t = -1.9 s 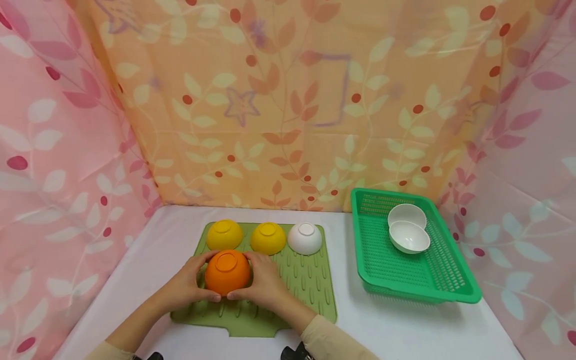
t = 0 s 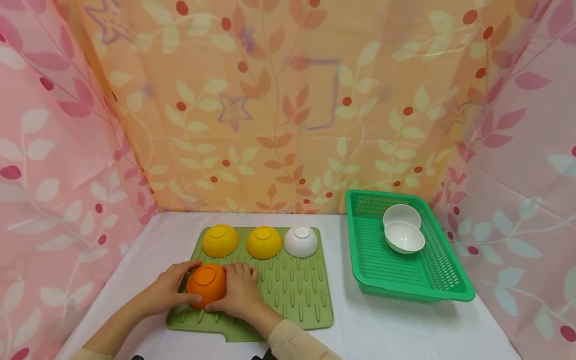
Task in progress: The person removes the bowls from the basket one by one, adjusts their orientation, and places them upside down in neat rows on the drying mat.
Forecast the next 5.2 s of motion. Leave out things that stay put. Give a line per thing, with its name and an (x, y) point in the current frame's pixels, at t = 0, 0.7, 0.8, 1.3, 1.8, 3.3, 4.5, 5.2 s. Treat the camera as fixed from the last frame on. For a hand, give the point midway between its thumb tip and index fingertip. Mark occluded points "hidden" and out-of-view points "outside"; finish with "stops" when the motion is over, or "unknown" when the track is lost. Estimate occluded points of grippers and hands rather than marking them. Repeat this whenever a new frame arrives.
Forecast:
white bowl: (404, 238) (404, 238) (404, 238) (404, 238) (404, 238) (404, 238) (404, 244) (395, 223)
right hand: (211, 289) (211, 289) (211, 289) (216, 283) (248, 256) (395, 228) (403, 245) (393, 226)

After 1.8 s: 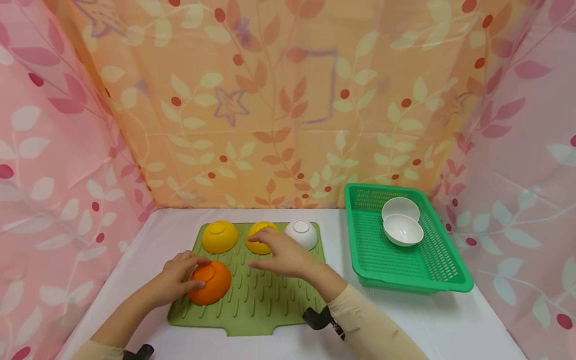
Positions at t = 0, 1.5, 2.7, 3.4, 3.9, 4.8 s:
white bowl: (403, 230) (403, 230) (403, 238) (394, 217) (381, 216) (333, 256)
right hand: (247, 252) (395, 222) (402, 239) (392, 220) (380, 217) (329, 258)

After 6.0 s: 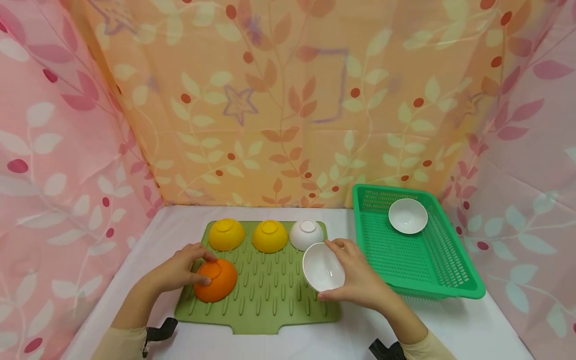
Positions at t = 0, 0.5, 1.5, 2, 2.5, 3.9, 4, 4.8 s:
white bowl: (324, 268) (321, 271) (308, 282) (302, 288) (299, 289) (294, 281) stops
left hand: (211, 275) (227, 267) (275, 286) (280, 288) stops
right hand: (320, 270) (318, 273) (304, 285) (297, 292) (295, 295) (301, 278) stops

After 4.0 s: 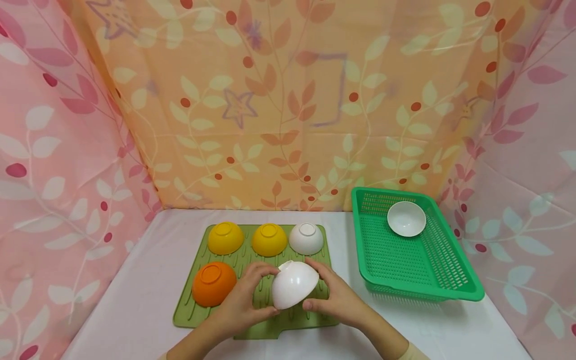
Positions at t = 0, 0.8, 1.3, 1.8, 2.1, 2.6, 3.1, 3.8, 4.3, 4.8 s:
white bowl: (294, 284) (294, 284) (295, 284) (293, 288) (291, 288) (288, 287) (273, 280) (265, 280) stops
left hand: (278, 296) (278, 295) (277, 285) (277, 289) (276, 291) (272, 290) (260, 283) (252, 282) stops
right hand: (301, 282) (301, 283) (302, 282) (300, 287) (299, 288) (295, 289) (281, 280) (271, 281) stops

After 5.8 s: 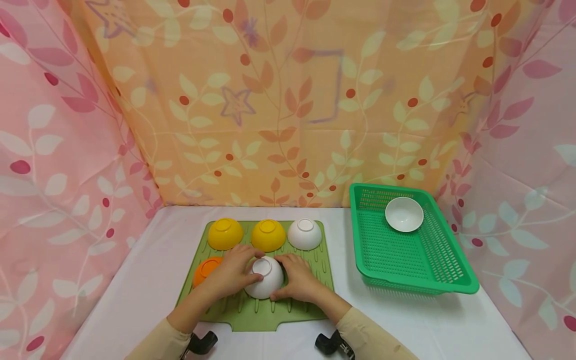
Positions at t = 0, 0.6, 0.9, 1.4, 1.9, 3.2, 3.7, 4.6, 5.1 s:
white bowl: (404, 214) (404, 214) (404, 214) (404, 214) (404, 214) (400, 215) (391, 224) (391, 206) (375, 200)
right hand: (270, 279) (272, 273) (281, 262) (330, 222) (381, 197) (403, 215) (393, 223) (393, 207) (376, 202)

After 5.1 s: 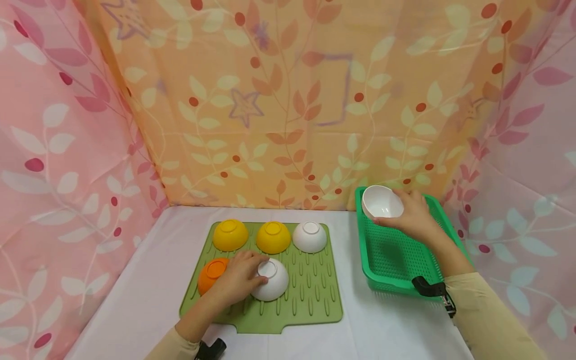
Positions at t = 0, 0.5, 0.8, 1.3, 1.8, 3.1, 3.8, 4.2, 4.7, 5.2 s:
white bowl: (383, 204) (361, 234) (343, 260) (317, 294) (314, 294) (315, 290) (312, 291) (310, 292) stops
right hand: (383, 206) (360, 236) (343, 264) (315, 299) (312, 299) (315, 296) (312, 298) (311, 300) (311, 294) (315, 286)

